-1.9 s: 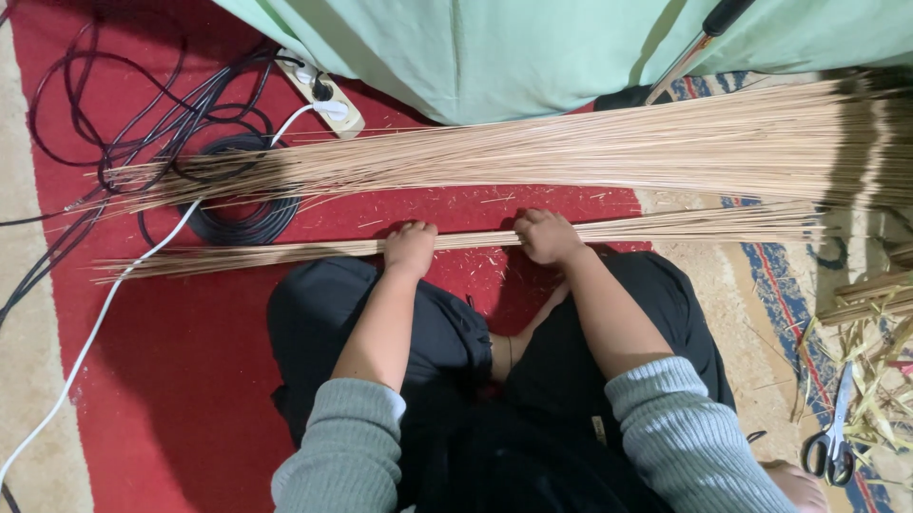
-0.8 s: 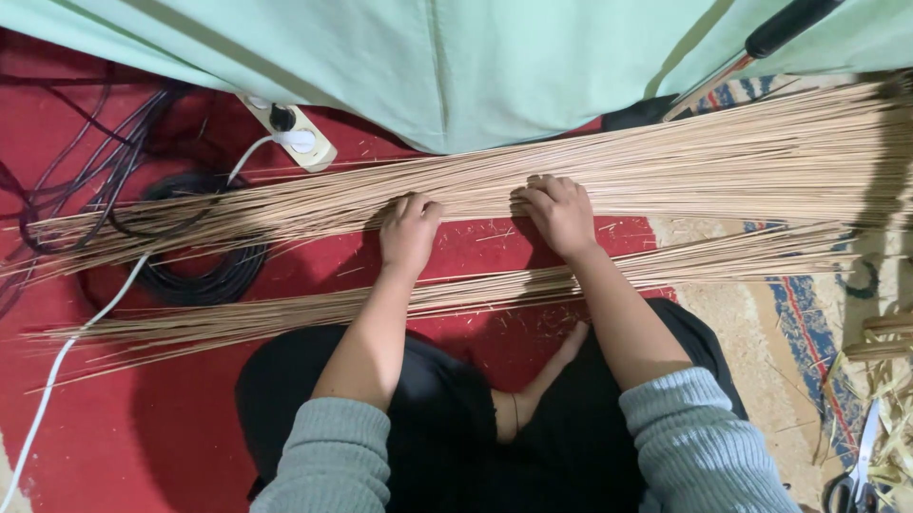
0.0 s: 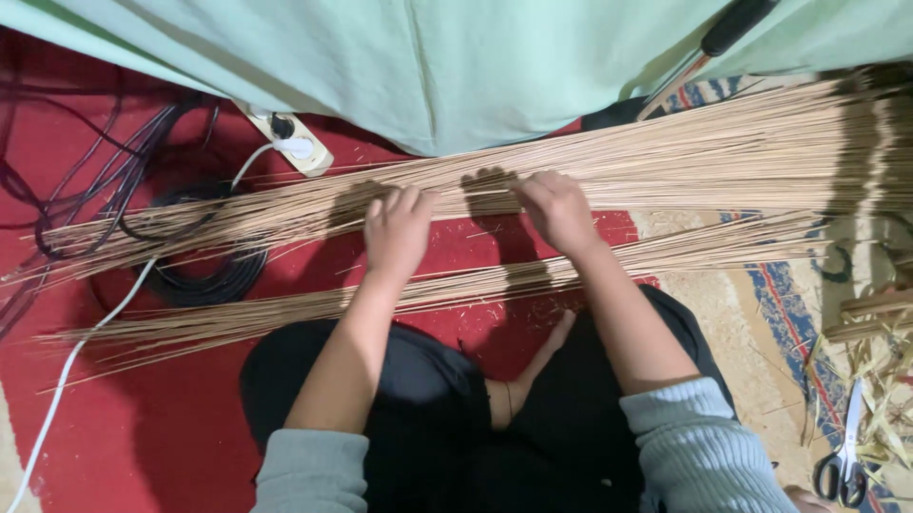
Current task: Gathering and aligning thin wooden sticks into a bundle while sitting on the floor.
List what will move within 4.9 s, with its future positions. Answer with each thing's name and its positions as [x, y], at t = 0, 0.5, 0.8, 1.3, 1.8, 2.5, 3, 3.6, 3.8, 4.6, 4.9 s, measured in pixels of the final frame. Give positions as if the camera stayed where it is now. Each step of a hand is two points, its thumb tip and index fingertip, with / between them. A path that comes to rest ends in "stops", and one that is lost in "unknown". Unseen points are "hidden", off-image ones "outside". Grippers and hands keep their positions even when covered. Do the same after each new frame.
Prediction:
single thin wooden stick: [464, 195] [459, 286] [432, 280] [431, 260] [432, 269] [452, 287] [451, 278] [448, 286] [448, 276] [458, 264] [456, 275]
left hand: [435, 206]/[433, 202] [454, 296]/[449, 293] [384, 295]/[377, 294] [370, 280]/[365, 278] [387, 287]/[384, 284] [433, 296]/[428, 294] [420, 291]/[413, 289] [406, 297]/[400, 296] [354, 289]/[340, 294] [63, 347]/[69, 350] [85, 366]/[96, 370]
right hand: [518, 196]/[514, 191] [485, 291]/[471, 286] [545, 270]/[537, 265] [563, 252]/[565, 248] [555, 258]/[555, 256] [504, 284]/[495, 279] [523, 274]/[516, 268] [522, 286]/[509, 277] [543, 271]/[534, 266] [569, 259]/[575, 257] [588, 259]/[587, 253]

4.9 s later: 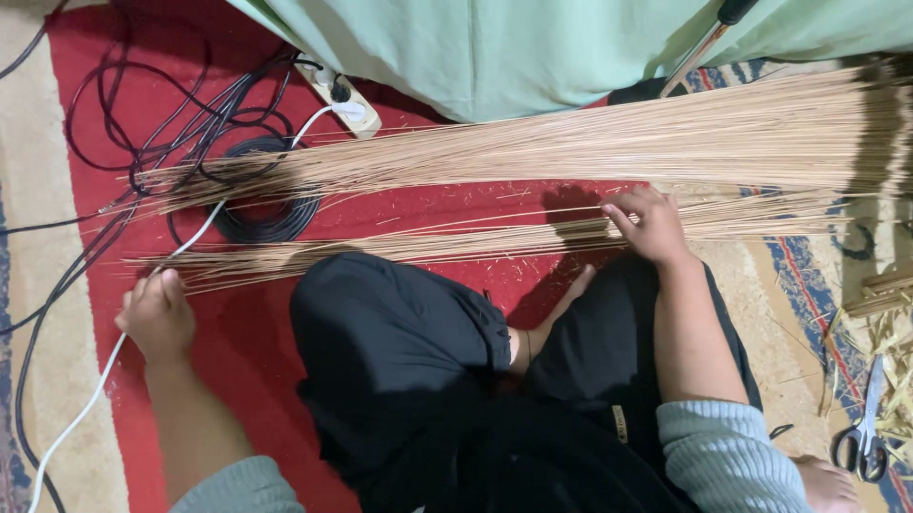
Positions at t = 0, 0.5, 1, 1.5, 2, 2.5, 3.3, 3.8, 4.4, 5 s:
single thin wooden stick: hidden hidden hidden hidden hidden hidden [476, 189] [468, 236] [458, 219] [458, 224]
left hand: [167, 272]/[172, 283] [422, 223]/[419, 214] [452, 243]/[448, 234] [422, 199]/[419, 186] [428, 193]/[421, 185] [430, 187]/[424, 179] [481, 204]/[475, 189] [462, 246]/[461, 239] [387, 226]/[387, 221] [402, 231]/[399, 226]
right hand: [606, 209]/[606, 206] [561, 239]/[545, 224] [547, 227]/[558, 226] [554, 192]/[555, 185] [545, 166]/[546, 159] [546, 164]/[554, 164] [503, 193]/[493, 187] [512, 237]/[511, 233] [606, 225]/[605, 221] [617, 230]/[617, 224]

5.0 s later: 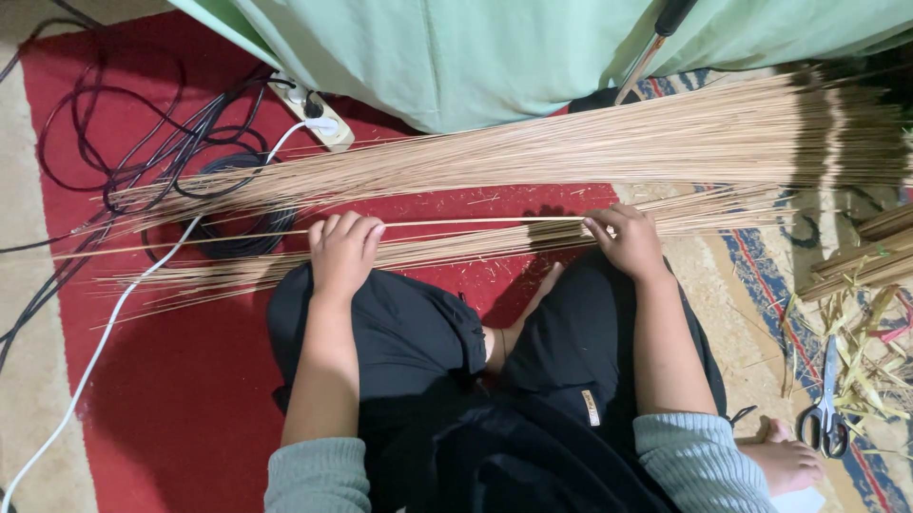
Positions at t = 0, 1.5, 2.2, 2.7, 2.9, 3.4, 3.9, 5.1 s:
single thin wooden stick: [435, 222] [449, 234] [453, 235] [454, 239] [457, 243] [462, 250] [460, 241] [456, 243]
left hand: [382, 230]/[378, 226] [430, 238]/[433, 234] [458, 241]/[454, 240] [441, 235]/[433, 233] [452, 248]/[446, 245] [467, 257]/[461, 246] [450, 246]/[449, 242] [451, 248]/[445, 247]
right hand: [586, 222]/[585, 217] [485, 237]/[483, 232] [486, 246]/[484, 241] [486, 243]/[488, 240] [484, 245]/[484, 242] [471, 251]/[470, 250] [501, 233]/[499, 229] [485, 242]/[485, 221]

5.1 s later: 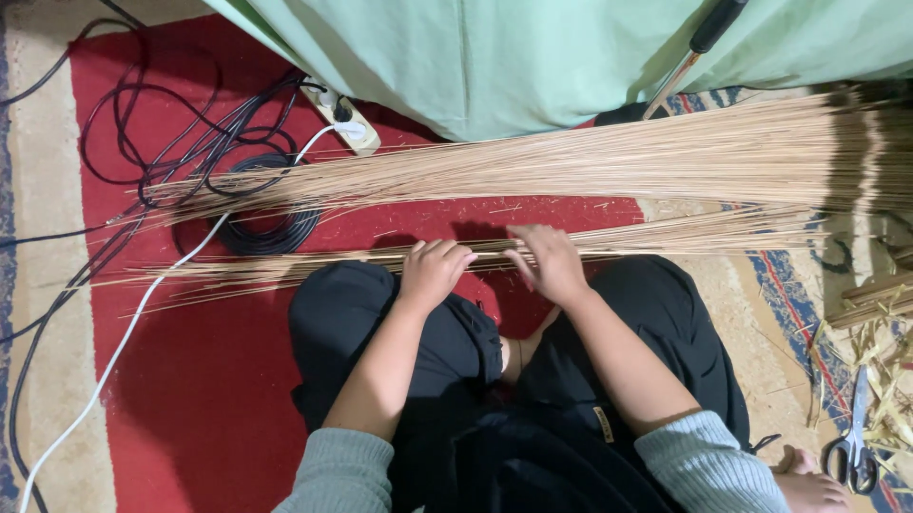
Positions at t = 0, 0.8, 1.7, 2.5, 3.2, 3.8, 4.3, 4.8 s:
single thin wooden stick: [478, 252] [476, 248] [488, 242] [499, 227] hidden hidden hidden hidden
left hand: [473, 257]/[466, 256] [457, 243]/[449, 246] [456, 254]/[448, 252] [226, 280]/[221, 282] [454, 273]/[456, 236] [466, 262]/[470, 246] [668, 251]/[677, 245] [784, 341]/[823, 339]
right hand: [506, 253]/[508, 231] [511, 255]/[511, 253] [545, 244]/[535, 237] [592, 232]/[589, 229] [485, 258]/[477, 235] [551, 238]/[550, 234] [805, 340]/[813, 336] [791, 359]/[795, 356]

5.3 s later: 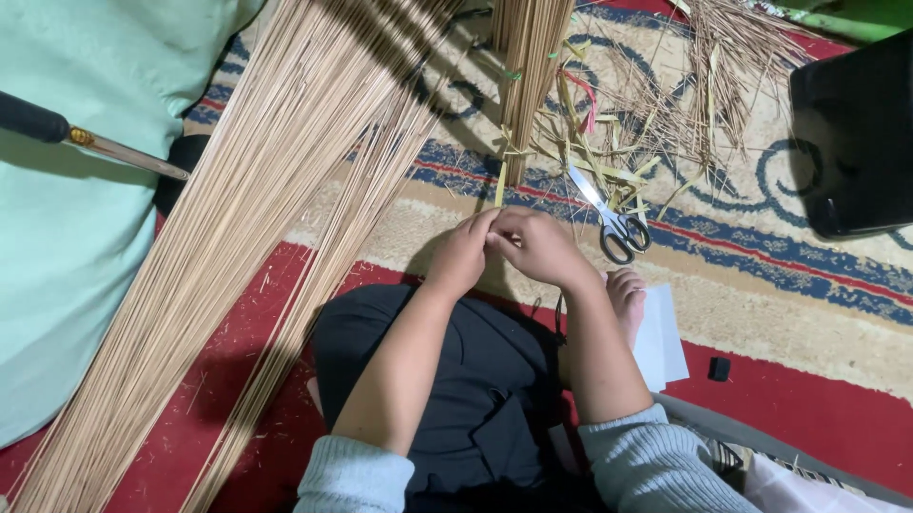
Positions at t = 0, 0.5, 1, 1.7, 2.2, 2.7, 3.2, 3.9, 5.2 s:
small bundle of thin wooden sticks: [290, 335] [290, 335] [290, 335] [290, 335] [290, 335] [290, 335] [283, 373] [288, 369] [247, 395]
yellow-green leaf strip: [501, 185] [494, 228] [499, 210] [777, 110] [474, 221] [443, 224] [443, 224] [443, 224] [384, 198]
left hand: [482, 241]/[500, 209] [440, 265]/[451, 251] [380, 283]/[388, 297] [402, 266]/[391, 275] [464, 252]/[487, 266] [209, 354]/[226, 350] [266, 401]/[244, 394] [258, 418]/[244, 415] [190, 486]/[187, 474]
right hand: [490, 240]/[493, 243] [537, 194]/[528, 208] [625, 137]/[610, 146] outside [478, 183]/[475, 196] [594, 165]/[577, 173] [378, 252]/[363, 238] [296, 343]/[289, 336] [438, 164]/[436, 166]

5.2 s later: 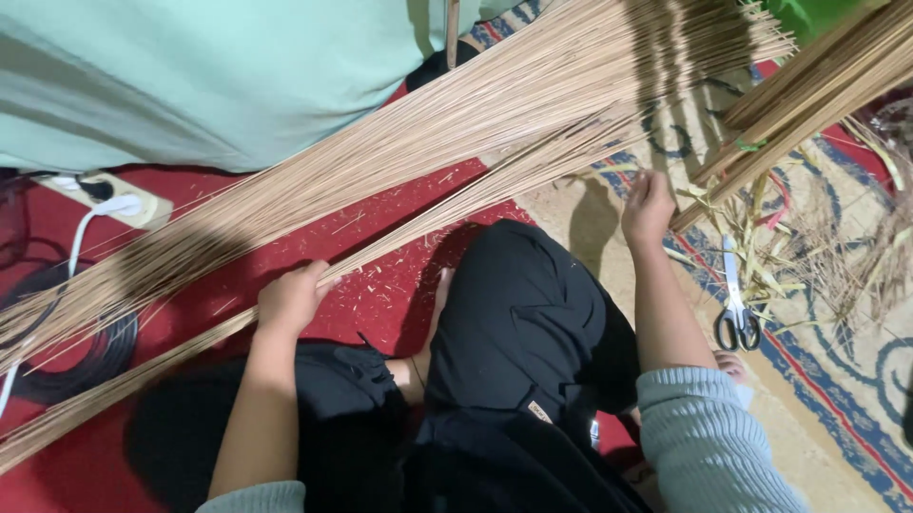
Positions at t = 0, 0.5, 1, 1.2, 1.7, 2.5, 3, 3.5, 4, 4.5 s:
small bundle of thin wooden sticks: [357, 259] [246, 302] hidden hidden hidden hidden [277, 191] [289, 138] outside [23, 440]
yellow-green leaf strip: [628, 171] [471, 193] hidden hidden hidden hidden outside [127, 398] [338, 201] [458, 197]
left hand: [329, 287]/[326, 278] [280, 275]/[270, 273] [387, 303]/[297, 220] [377, 241]/[354, 235] [402, 208]/[402, 205] [425, 244]/[397, 245] [422, 241]/[403, 246] [409, 231]/[403, 248] [311, 223]/[346, 259] [244, 267]/[291, 294]
right hand: [645, 178]/[640, 179] [399, 230]/[398, 213] [113, 219]/[174, 252] outside/[30, 316] [160, 139]/[275, 163] [173, 192]/[246, 239] [277, 201]/[319, 250] [277, 214]/[322, 260] [396, 209]/[404, 168] [402, 250]/[409, 232]

